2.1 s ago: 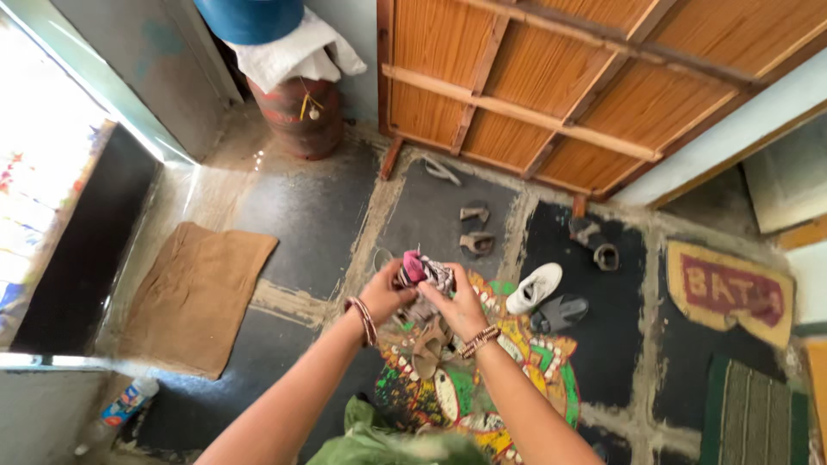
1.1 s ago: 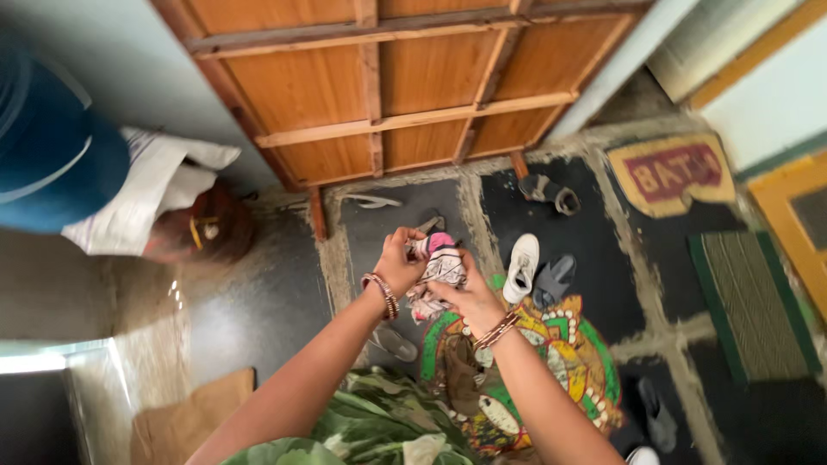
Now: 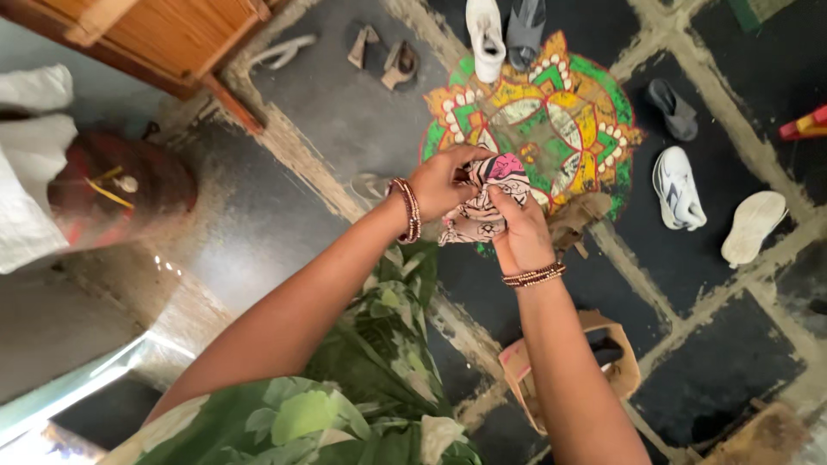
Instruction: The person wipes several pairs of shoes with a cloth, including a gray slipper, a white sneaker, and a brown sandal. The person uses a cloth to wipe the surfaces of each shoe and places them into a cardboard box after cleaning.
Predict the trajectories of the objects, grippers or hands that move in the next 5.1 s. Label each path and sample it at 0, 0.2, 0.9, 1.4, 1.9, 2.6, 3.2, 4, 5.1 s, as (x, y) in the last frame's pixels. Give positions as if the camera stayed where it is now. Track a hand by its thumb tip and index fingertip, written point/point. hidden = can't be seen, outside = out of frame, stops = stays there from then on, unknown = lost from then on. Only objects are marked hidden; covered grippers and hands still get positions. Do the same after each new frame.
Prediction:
pink patterned cloth: (487, 200) (491, 205) (479, 182) (432, 181) (437, 200) (456, 221) (562, 165) (437, 286) (614, 162)
gray flip-flop: (371, 187) (371, 187) (371, 187) (371, 187) (403, 178) (422, 203) (480, 230) (562, 192) (502, 235)
left hand: (471, 191)/(490, 154) (474, 196)/(494, 162) (464, 183)/(483, 143) (425, 175)/(427, 169) (391, 196)/(408, 180) (419, 201)/(423, 200) (504, 185)/(514, 191) (532, 148)/(545, 170) (577, 166)/(588, 162)
right hand: (495, 187)/(485, 174) (497, 198)/(488, 185) (485, 175)/(482, 162) (440, 177)/(444, 169) (445, 199)/(446, 194) (467, 214)/(469, 210) (560, 199)/(573, 168) (476, 310)/(460, 304) (605, 227)/(662, 180)

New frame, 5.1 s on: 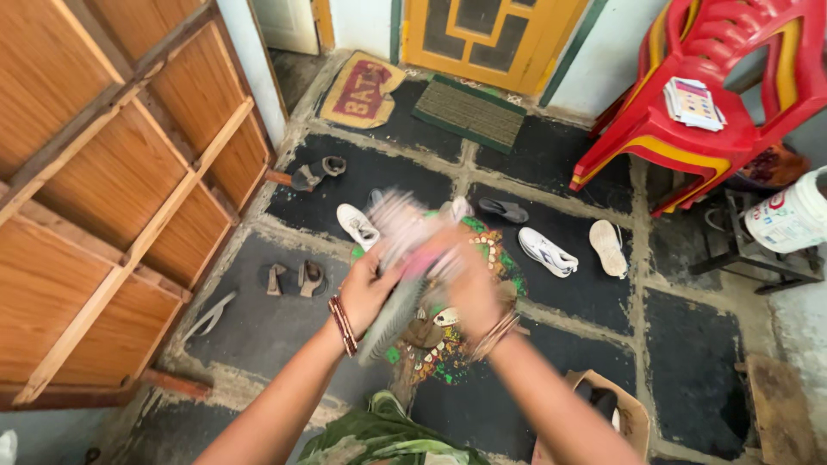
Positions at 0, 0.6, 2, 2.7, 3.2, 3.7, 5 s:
pink patterned cloth: (413, 239) (432, 252) (452, 244) (504, 213) (472, 271) (550, 201) (464, 224)
gray flip-flop: (394, 314) (394, 241) (473, 200) (488, 207) (458, 202) (483, 246) (477, 230)
left hand: (402, 253)/(411, 248) (391, 227)/(393, 226) (435, 287)/(441, 201) (467, 286)/(467, 197) (415, 259)/(428, 189) (429, 304)/(457, 233) (429, 264)/(449, 251)
right hand: (441, 271)/(437, 231) (446, 253)/(442, 234) (463, 274)/(472, 236) (497, 214)/(504, 165) (499, 292)/(472, 258) (552, 221)/(531, 190) (477, 266)/(460, 220)

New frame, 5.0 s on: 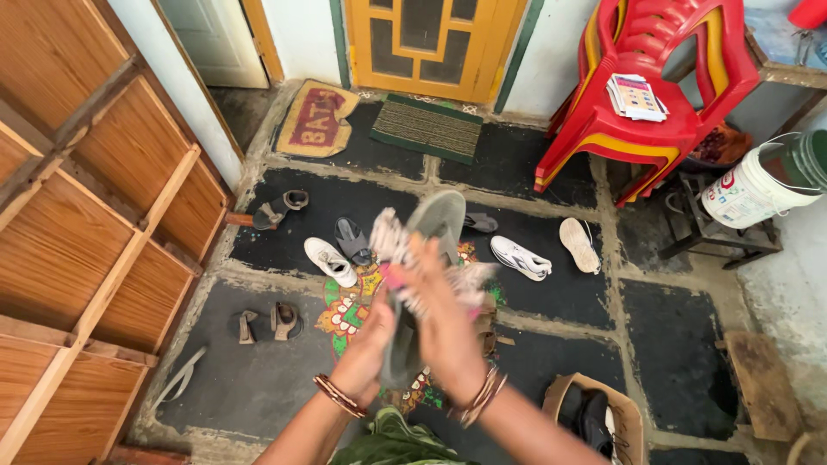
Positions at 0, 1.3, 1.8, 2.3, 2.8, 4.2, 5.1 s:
pink patterned cloth: (407, 265) (454, 311) (402, 346) (395, 305) (423, 246) (365, 320) (429, 340)
gray flip-flop: (424, 265) (379, 260) (369, 241) (381, 245) (417, 250) (381, 250) (425, 271)
left hand: (382, 306)/(404, 284) (380, 309)/(362, 254) (362, 276)/(357, 241) (350, 275)/(368, 249) (390, 270)/(399, 241) (361, 290)/(369, 264) (409, 301)/(413, 282)
right hand: (428, 305)/(401, 262) (463, 304)/(454, 275) (434, 353)/(421, 320) (403, 349)/(392, 309) (432, 282)/(425, 247) (390, 369)/(366, 327) (422, 371)/(426, 334)

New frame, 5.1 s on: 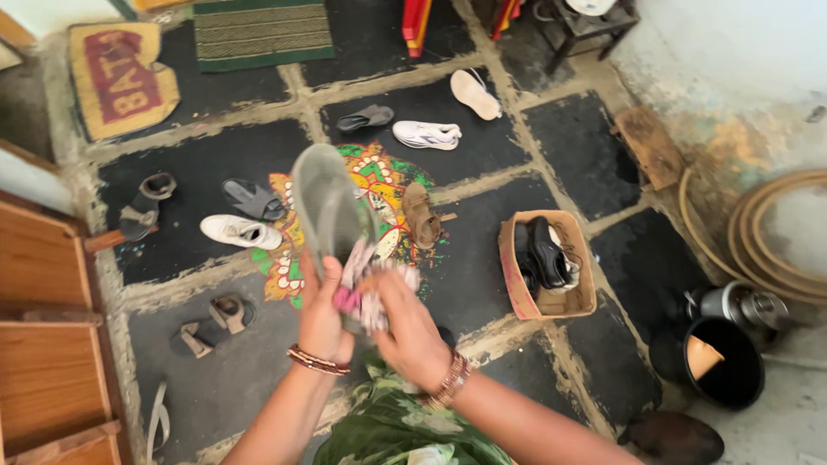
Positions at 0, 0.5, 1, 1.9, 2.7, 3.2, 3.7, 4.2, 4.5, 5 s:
pink patterned cloth: (368, 291) (426, 282) (584, 253) (572, 296) (552, 289) (552, 288) (531, 252) (506, 245) (542, 272) (556, 251)
gray flip-flop: (329, 220) (370, 207) (504, 237) (546, 258) (516, 255) (523, 239) (502, 162) (475, 178) (495, 201) (484, 169)
black lace-up shoe: (547, 252) (547, 252) (547, 252) (547, 252) (547, 252) (548, 260) (513, 228) (460, 244) stops
left hand: (329, 260)/(324, 237) (376, 241)/(374, 222) (524, 251)/(514, 234) (549, 262)/(542, 253) (520, 262)/(515, 257) (523, 244)/(517, 235) (512, 185)/(504, 177) (486, 202)/(478, 195) (502, 216)/(495, 210) (493, 193)/(486, 188)
right hand: (377, 323)/(362, 289) (443, 324)/(430, 290) (586, 247)/(584, 237) (577, 274)/(583, 283) (555, 277)/(558, 282) (551, 277)/(561, 277) (530, 238)/(530, 239) (509, 252)/(505, 241) (538, 279)/(546, 262) (549, 256)/(549, 243)

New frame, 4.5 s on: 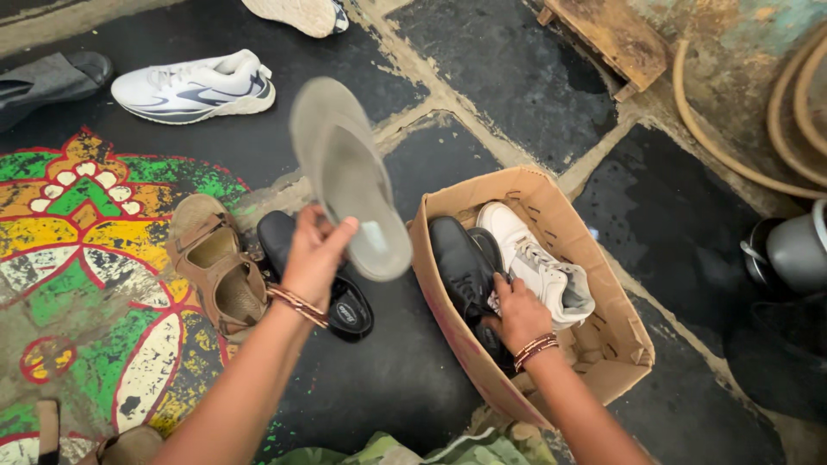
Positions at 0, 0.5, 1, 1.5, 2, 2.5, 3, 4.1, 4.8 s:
pink patterned cloth: (495, 301) (513, 277) (333, 348) (530, 311) (528, 253) (85, 382) outside outside hidden
gray flip-flop: (349, 178) (285, 112) (297, 151) (473, 227) (430, 220) stops
black lace-up shoe: (465, 278) (461, 281) (296, 357) (293, 332) stops
white high-top sneaker: outside outside outside outside outside outside outside (29, 326) hidden
left hand: (352, 221)/(337, 208) (293, 169)/(274, 161) (295, 197)/(276, 187) (472, 289)/(449, 257) (334, 243)/(321, 220) outside outside outside unknown
right hand: (492, 319)/(498, 275) (501, 298)/(490, 259) (332, 364)/(324, 335) (500, 285)/(500, 268) (513, 264)/(528, 245) (72, 374)/(29, 337) outside outside unknown

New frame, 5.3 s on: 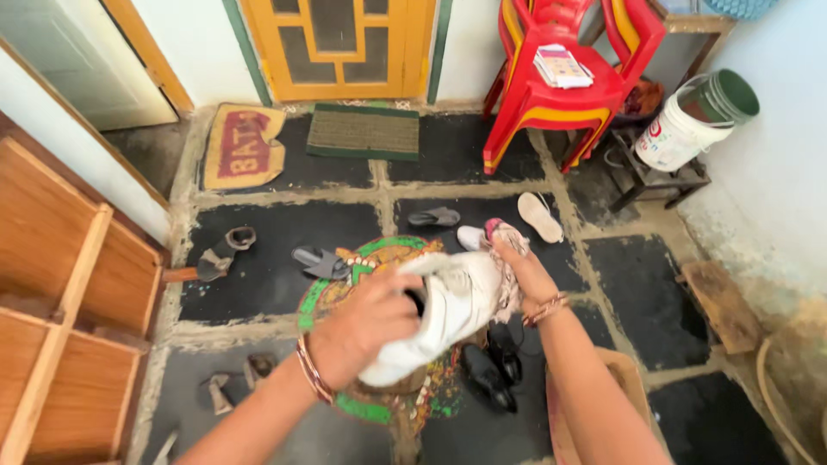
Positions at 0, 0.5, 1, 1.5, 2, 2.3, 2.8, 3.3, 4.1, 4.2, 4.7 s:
pink patterned cloth: (507, 258) (527, 194) (396, 244) (441, 256) (480, 254) (440, 267) (546, 233) (546, 166) (509, 185) (496, 158) (454, 170)
white high-top sneaker: (433, 314) (438, 256) (435, 271) (419, 289) (416, 298) (428, 285) (438, 267) (447, 265) (444, 263) (449, 264) (431, 286)
left hand: (396, 329)/(413, 320) (392, 310)/(372, 254) (389, 299)/(397, 270) (396, 321)/(397, 280) (387, 326)/(370, 271) (376, 319)/(352, 260) (396, 306)/(395, 259) (388, 292)/(434, 286) (453, 312)/(413, 238) (458, 309)/(419, 237) (427, 287)/(399, 238)
right hand: (498, 246)/(486, 241) (500, 193)/(524, 181) (395, 266)/(390, 241) (436, 270)/(424, 258) (475, 263)/(470, 251) (444, 287)/(437, 256) (508, 237)/(505, 224) (511, 181)/(502, 160) (491, 209)/(491, 176) (497, 195)/(499, 159) (481, 221)/(457, 181)

